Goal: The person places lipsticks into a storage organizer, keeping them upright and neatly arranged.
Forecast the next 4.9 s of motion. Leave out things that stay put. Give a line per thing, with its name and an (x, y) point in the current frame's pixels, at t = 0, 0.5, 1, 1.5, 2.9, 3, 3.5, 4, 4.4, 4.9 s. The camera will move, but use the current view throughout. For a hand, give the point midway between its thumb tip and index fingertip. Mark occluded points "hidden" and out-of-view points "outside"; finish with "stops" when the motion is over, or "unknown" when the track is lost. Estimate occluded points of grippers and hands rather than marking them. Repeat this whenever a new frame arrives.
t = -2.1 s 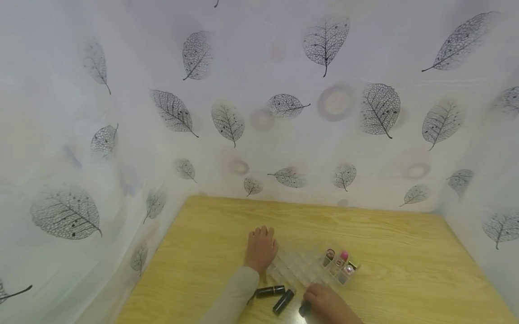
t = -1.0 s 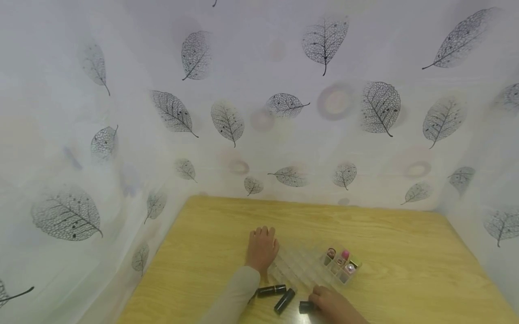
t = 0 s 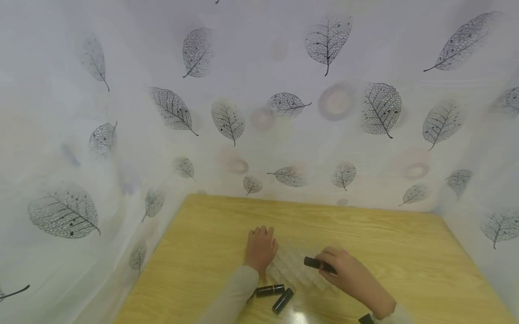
black lipstick tube: (319, 265) (320, 249) (333, 240) (338, 233) (338, 241) (338, 241) (338, 243) (338, 244) (336, 247) (336, 248)
right hand: (317, 269) (318, 254) (332, 244) (337, 235) (337, 242) stops

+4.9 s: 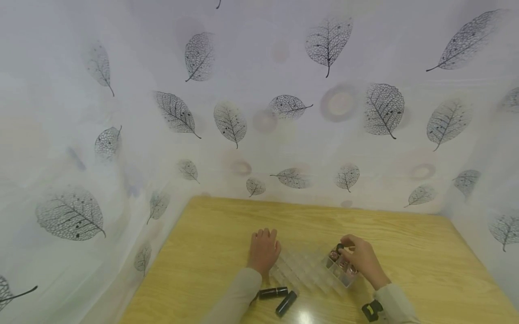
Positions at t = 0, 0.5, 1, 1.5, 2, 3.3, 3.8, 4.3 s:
right hand: (341, 248) (340, 243) (329, 251) (317, 270) (302, 291) (286, 318) unknown

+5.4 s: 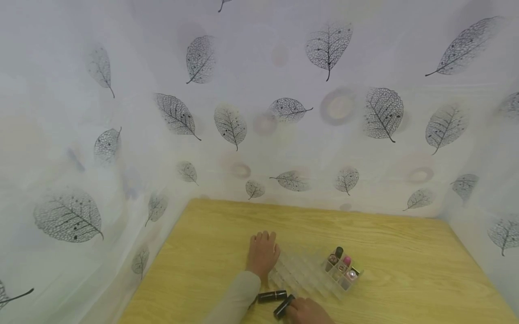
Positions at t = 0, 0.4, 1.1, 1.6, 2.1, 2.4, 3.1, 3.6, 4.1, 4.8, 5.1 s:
black lipstick tube with round end label: (284, 307) (282, 307) (282, 307) (282, 307) (282, 312) (283, 313) (283, 314) (283, 314) (286, 306) (294, 278) (299, 271)
right hand: outside (283, 317) (282, 314) (282, 312) (281, 317) (281, 320) (280, 320) (282, 319) (285, 308) (289, 282) (293, 274)

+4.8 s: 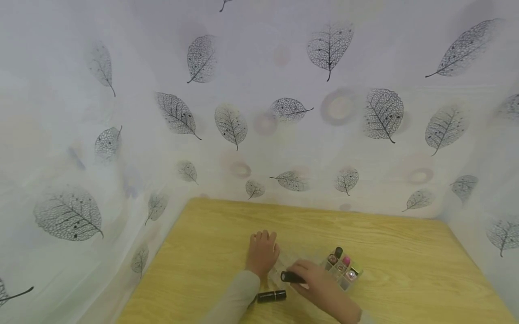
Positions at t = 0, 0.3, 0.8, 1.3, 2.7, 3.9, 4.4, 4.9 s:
black lipstick tube with round end label: (294, 277) (298, 271) (308, 265) (315, 262) (318, 264) (321, 267) (334, 259) (337, 249)
left hand: (275, 240) (275, 240) (275, 241) (282, 241) (303, 266) (291, 241) (282, 243) (284, 245)
right hand: (289, 281) (293, 274) (304, 267) (312, 265) (320, 266) (318, 272) (332, 263) (338, 249)

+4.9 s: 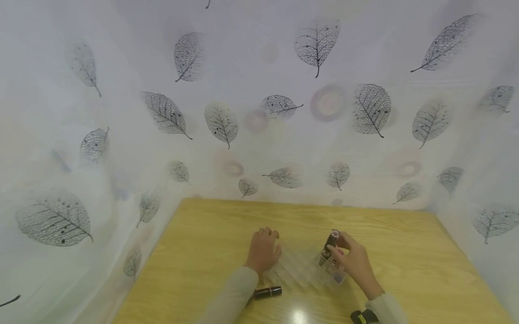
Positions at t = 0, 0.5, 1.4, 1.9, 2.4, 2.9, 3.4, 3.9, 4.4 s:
black lipstick tube with round end label: (330, 244) (320, 239) (317, 245) stops
right hand: (330, 243) (317, 240) (315, 245) (316, 245) (331, 240) (312, 269) (272, 295) (266, 295) (271, 300)

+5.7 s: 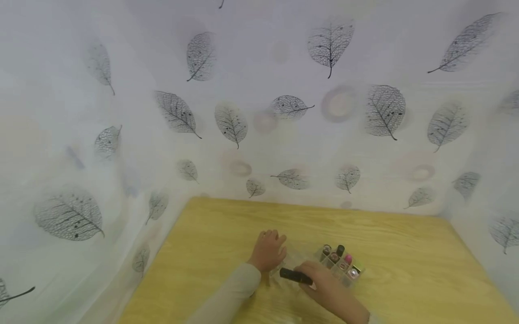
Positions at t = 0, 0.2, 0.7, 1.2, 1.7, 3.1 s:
black lipstick tube with metallic band: (296, 276) (300, 271) (318, 258) (350, 245) (351, 251) hidden
right hand: (296, 281) (301, 276) (320, 264) (350, 252) (349, 253) unknown

